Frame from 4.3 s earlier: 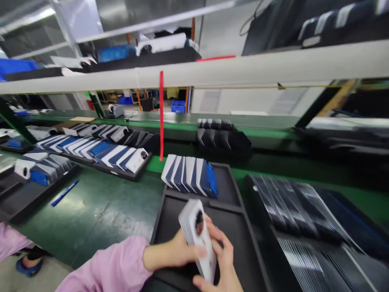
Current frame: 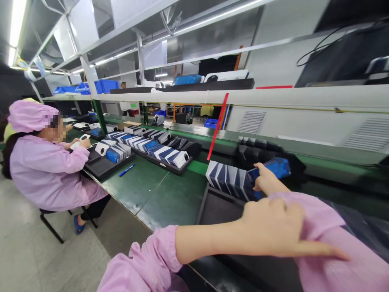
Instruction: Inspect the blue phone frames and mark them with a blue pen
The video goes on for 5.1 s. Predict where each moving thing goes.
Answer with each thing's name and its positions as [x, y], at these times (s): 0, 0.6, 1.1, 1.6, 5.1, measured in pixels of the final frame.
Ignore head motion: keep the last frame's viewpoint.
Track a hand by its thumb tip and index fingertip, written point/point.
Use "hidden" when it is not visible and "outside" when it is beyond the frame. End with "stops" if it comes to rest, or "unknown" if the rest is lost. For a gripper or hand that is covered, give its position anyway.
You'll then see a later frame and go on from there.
stack of phone back panels, white outside and blue inside: hidden hidden [262, 177] [250, 170] [252, 167]

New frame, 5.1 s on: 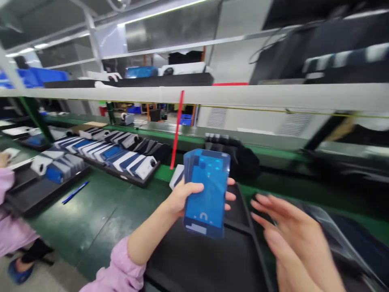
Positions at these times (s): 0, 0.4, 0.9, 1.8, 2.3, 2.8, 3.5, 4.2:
stack of phone back panels, white outside and blue inside: [206, 193] [230, 208] [231, 210] [230, 205] [224, 195] [223, 198] [218, 194] [216, 198]
left hand: [206, 187]/[228, 181] [232, 205]/[239, 197] [232, 200]/[237, 197] [226, 199]/[223, 191] [233, 193]/[232, 183] [229, 192]/[225, 185] [220, 182]/[231, 183] [203, 172]/[232, 184]

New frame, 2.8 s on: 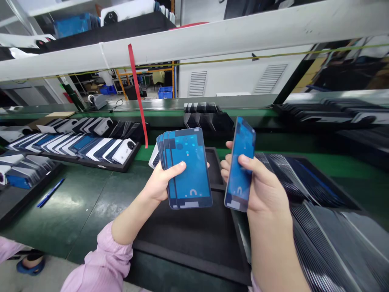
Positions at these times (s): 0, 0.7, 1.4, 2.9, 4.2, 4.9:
stack of phone back panels, white outside and blue inside: [187, 169] [182, 166] [181, 170] [197, 170] [204, 164] [211, 166]
left hand: [189, 162]/[192, 155] [178, 154]/[193, 152] [166, 147]/[196, 153] [178, 153]/[180, 148] [177, 152]/[179, 144] [153, 143]/[191, 149]

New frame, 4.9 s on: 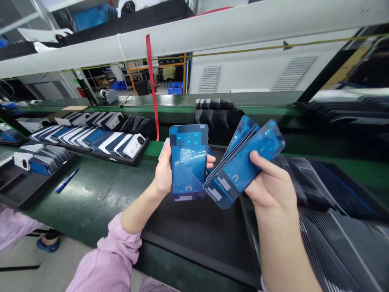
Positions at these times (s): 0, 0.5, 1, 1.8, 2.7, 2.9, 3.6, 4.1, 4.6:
stack of phone back panels, white outside and blue inside: [228, 164] [227, 167] [226, 167] [231, 167] [223, 169] [224, 194] [200, 190] [211, 206] [209, 205]
left hand: [167, 138]/[207, 145] [169, 140]/[206, 143] [175, 139]/[207, 144] [164, 138]/[198, 137] [233, 197]/[193, 137] [248, 238]/[226, 167] [216, 217]/[208, 172] [217, 211]/[206, 171] [216, 210]/[207, 175]
right hand: [247, 147]/[234, 142] [241, 149]/[229, 143] [235, 154]/[223, 148] [240, 146]/[230, 140] [217, 175]/[230, 168] [212, 201]/[228, 199] [193, 218]/[200, 185] [202, 219]/[202, 199] [200, 223]/[202, 197]

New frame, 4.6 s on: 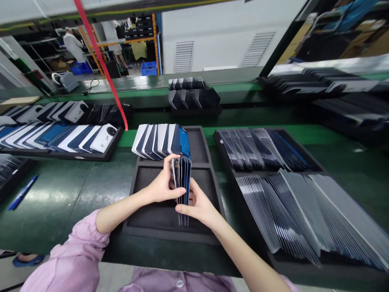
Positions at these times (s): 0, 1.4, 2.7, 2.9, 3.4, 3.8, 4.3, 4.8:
stack of phone back panels, white outside and blue inside: [183, 187] [180, 181] [185, 205] [184, 205] [187, 173] [183, 197] stops
left hand: [188, 192]/[180, 159] [189, 206]/[179, 158] [188, 225]/[195, 186] [188, 225]/[196, 185] [189, 199]/[176, 156] [191, 203]/[189, 161] [194, 200]/[189, 162] [192, 198]/[188, 156]
right hand: [175, 208]/[178, 180] [173, 209]/[180, 177] [177, 199]/[184, 179] [177, 199]/[184, 179] [188, 188]/[190, 183] [191, 205]/[173, 181] [183, 215]/[173, 184] [184, 218]/[174, 181]

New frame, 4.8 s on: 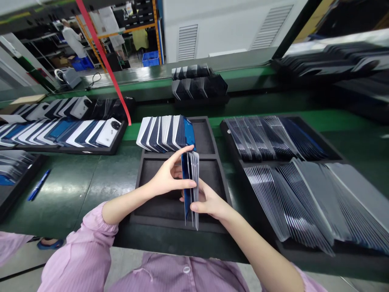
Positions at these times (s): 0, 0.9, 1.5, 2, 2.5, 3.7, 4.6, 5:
stack of phone back panels, white outside and blue inside: [191, 189] [191, 189] [189, 190] [189, 187] [193, 174] [173, 188] [175, 178] [178, 186]
blue pen: [39, 185] [39, 185] [39, 185] [39, 185] [39, 185] [32, 193] [191, 157] [200, 172]
left hand: [198, 188]/[194, 147] [198, 188]/[194, 148] [196, 226]/[204, 168] [196, 215]/[199, 177] [197, 214]/[197, 159] [35, 185]/[33, 188] [176, 216]/[196, 172] [179, 203]/[189, 192]
right hand: [191, 207]/[179, 172] [192, 210]/[178, 171] [178, 217]/[184, 169] [176, 204]/[179, 173] [183, 191]/[184, 169] [185, 195]/[180, 179] [175, 201]/[196, 174] [201, 175]/[189, 168]

